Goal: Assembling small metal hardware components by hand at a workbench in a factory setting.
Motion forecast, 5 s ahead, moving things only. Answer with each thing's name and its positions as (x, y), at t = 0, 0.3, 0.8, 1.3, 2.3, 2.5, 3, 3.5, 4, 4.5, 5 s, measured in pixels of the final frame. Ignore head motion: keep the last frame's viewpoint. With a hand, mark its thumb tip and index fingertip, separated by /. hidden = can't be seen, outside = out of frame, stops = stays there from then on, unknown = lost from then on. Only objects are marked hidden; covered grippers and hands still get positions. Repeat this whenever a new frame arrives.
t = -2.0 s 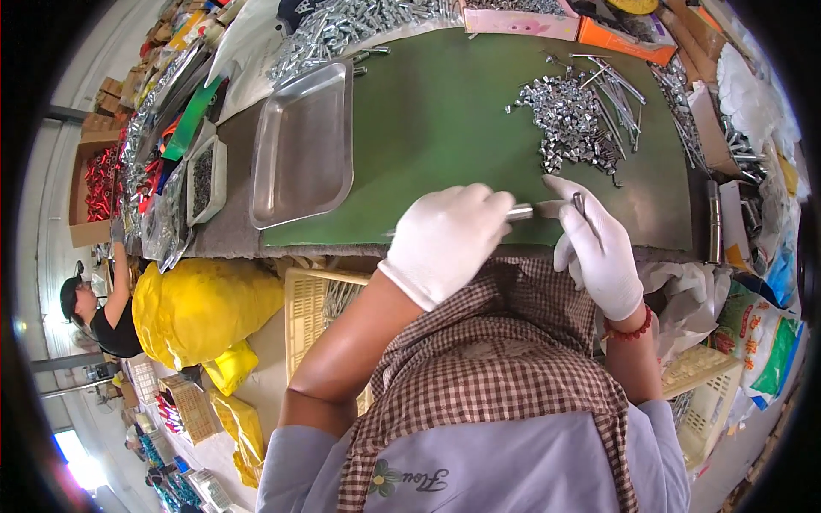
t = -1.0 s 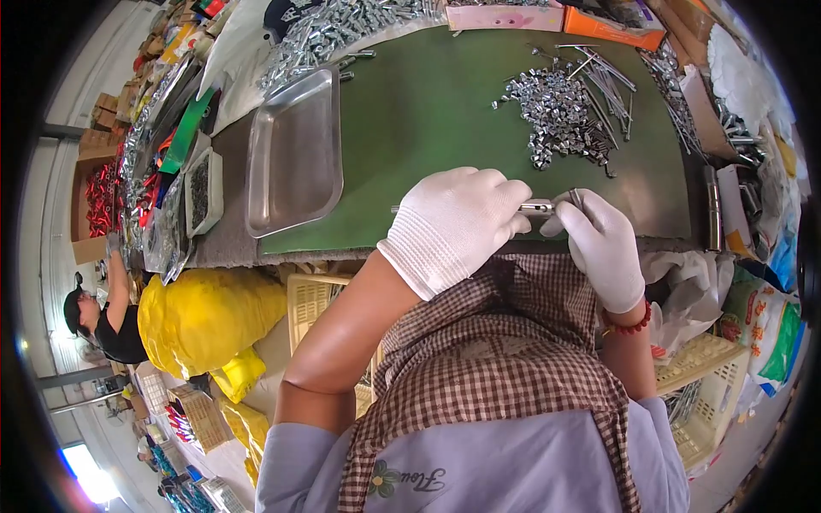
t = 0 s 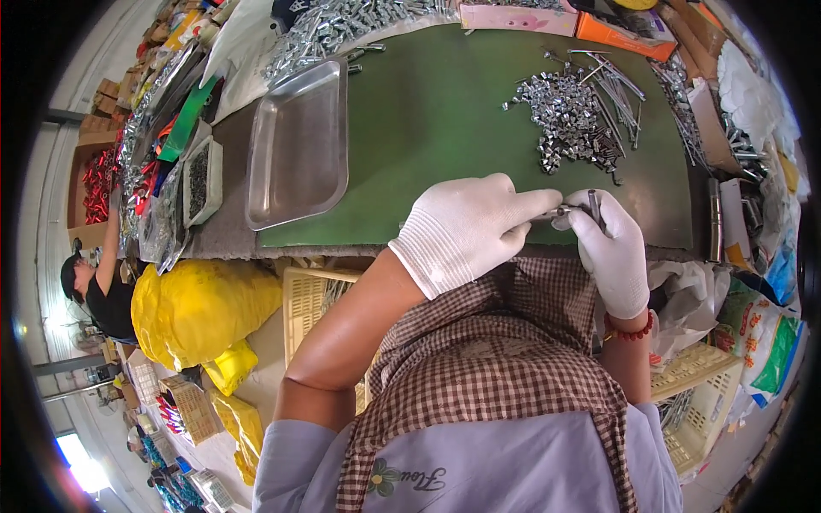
steel cylinder with thin rod: (529, 213) (537, 220) (532, 222) (536, 226) (539, 231) (538, 232) (542, 231) (540, 227) (528, 230) (324, 252) hidden
short metal hand tool: (595, 206) (598, 204) (590, 123) (578, 228) (587, 232) (578, 232) (586, 230) (592, 217) (594, 217) (626, 178) hidden
left hand: (516, 224)/(542, 198) (521, 227)/(537, 212) (527, 226)/(535, 216) (526, 232)/(536, 221) (528, 238)/(541, 224) (527, 238)/(539, 223) (534, 242)/(547, 220) (526, 240)/(546, 213) (536, 240)/(537, 228) (338, 261)/(329, 252) (317, 273)/(315, 261)
right hand: (572, 213)/(566, 211) (581, 211)/(577, 206) (591, 133)/(592, 123) (569, 220)/(572, 213) (573, 232)/(574, 224) (569, 229)/(572, 223) (577, 232)/(580, 226) (587, 202)/(586, 201) (625, 177)/(587, 219) (631, 154)/(619, 190) (588, 167)/(576, 173)

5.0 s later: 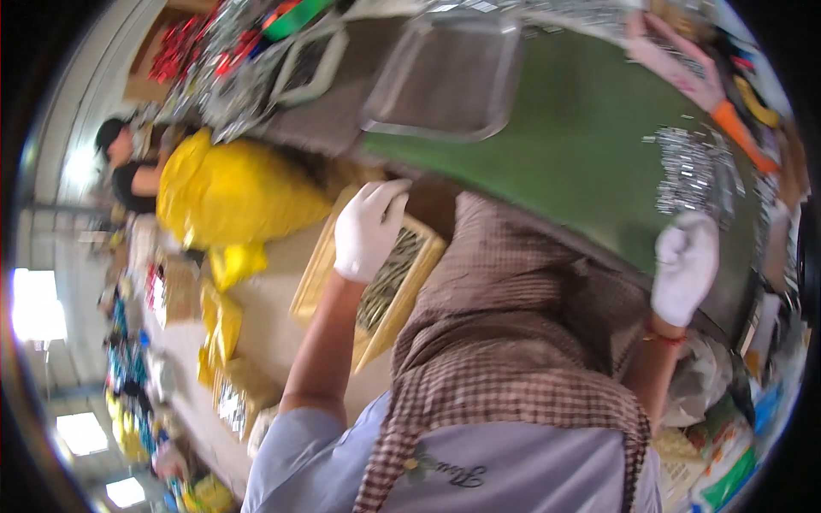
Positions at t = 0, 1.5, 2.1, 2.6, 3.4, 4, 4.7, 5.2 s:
clear plastic tub of small parts: (241, 95) (241, 95) (241, 95) (239, 97) (249, 30) (307, 14) outside (359, 4)
left hand: (403, 201)/(405, 188) (614, 202)/(612, 191) (313, 83)/(300, 69) (233, 100)/(237, 103) (219, 54)/(228, 51) (265, 34)/(279, 33) (349, 2)/(357, 1) (335, 5)/(338, 11)
right hand: (688, 223)/(677, 223) (647, 136)/(648, 136) (660, 226)/(663, 221) (673, 236)/(674, 225) (669, 236)/(670, 228) outside outside outside

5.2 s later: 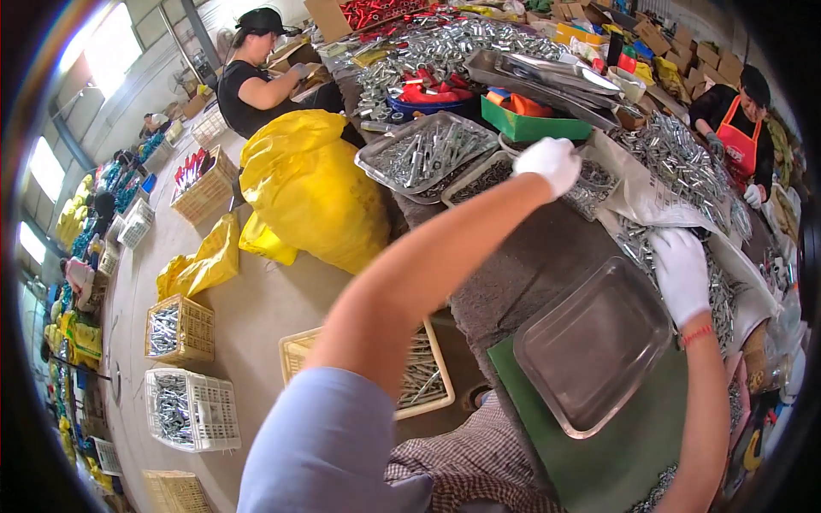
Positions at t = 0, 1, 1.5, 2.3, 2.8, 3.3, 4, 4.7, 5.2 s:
bunch of five steel cylinders with rods: hidden hidden hidden hidden hidden (435, 103) (634, 350) (642, 458) (640, 455)
left hand: (568, 158)/(561, 159) (471, 147)/(450, 131) (459, 145)/(439, 124) (451, 148)/(435, 118) (449, 142)/(427, 124) (440, 123)/(425, 101) (633, 389)/(655, 379) (634, 471)/(663, 445) (598, 210)/(596, 208)
right hand: (661, 258)/(656, 241) (584, 502)/(596, 489) (582, 483)/(595, 468) (584, 466)/(595, 450) (587, 470)/(598, 457) (592, 475)/(601, 462) (614, 493)/(671, 453) (646, 477)/(673, 455) outside/(617, 505)

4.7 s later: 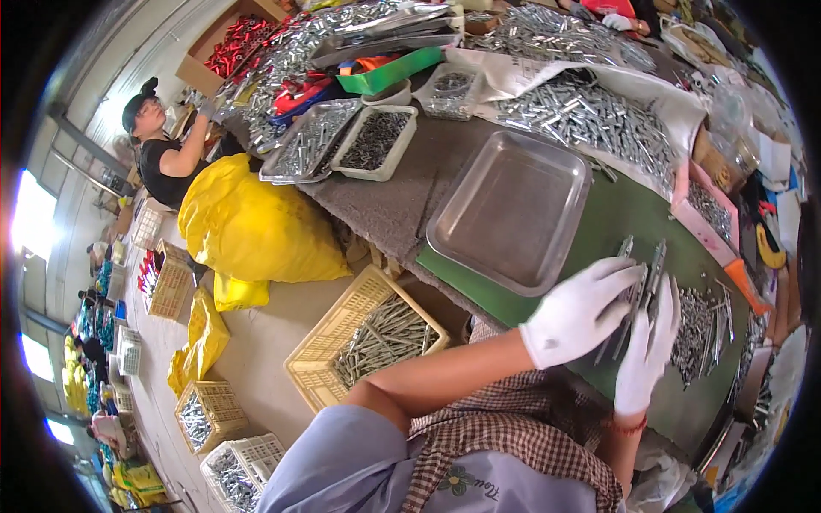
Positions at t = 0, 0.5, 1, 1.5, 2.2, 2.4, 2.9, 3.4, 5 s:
pair of steel cylinders with rods: hidden hidden hidden hidden hidden hidden hidden (417, 118) (591, 274)
left hand: (622, 308)/(637, 269) (474, 111)/(472, 111) (480, 100)/(470, 96) (309, 147)/(304, 144) (439, 127)/(433, 117) (376, 131)/(369, 122) (272, 149)/(257, 150) (438, 81)/(442, 92) (295, 127)/(304, 130)
right hand: (645, 311)/(665, 279) (631, 374)/(639, 356) (632, 356)/(638, 348) (627, 354)/(630, 346) (606, 358)/(618, 349) (604, 359)/(616, 351) (604, 363)/(614, 354) (618, 357)/(624, 348) (620, 370)/(625, 357)

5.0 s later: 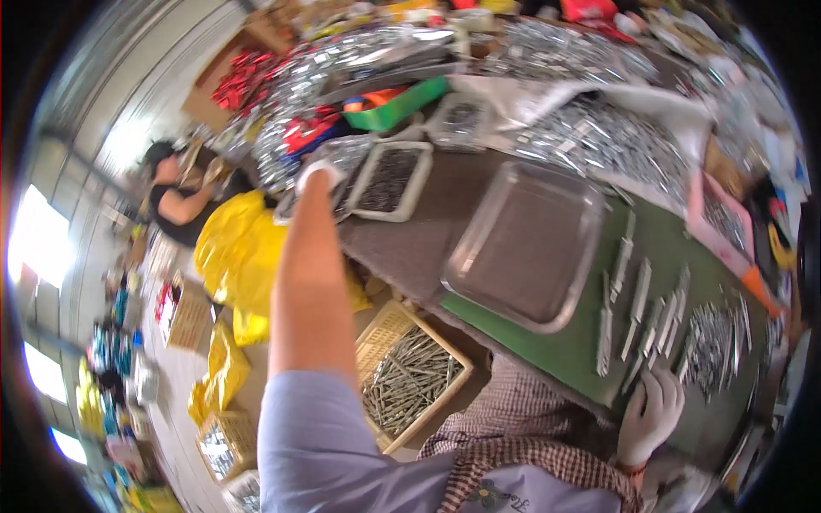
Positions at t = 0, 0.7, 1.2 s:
left hand: (333, 165)/(341, 168) (340, 162)/(332, 162) (557, 154)/(558, 166)

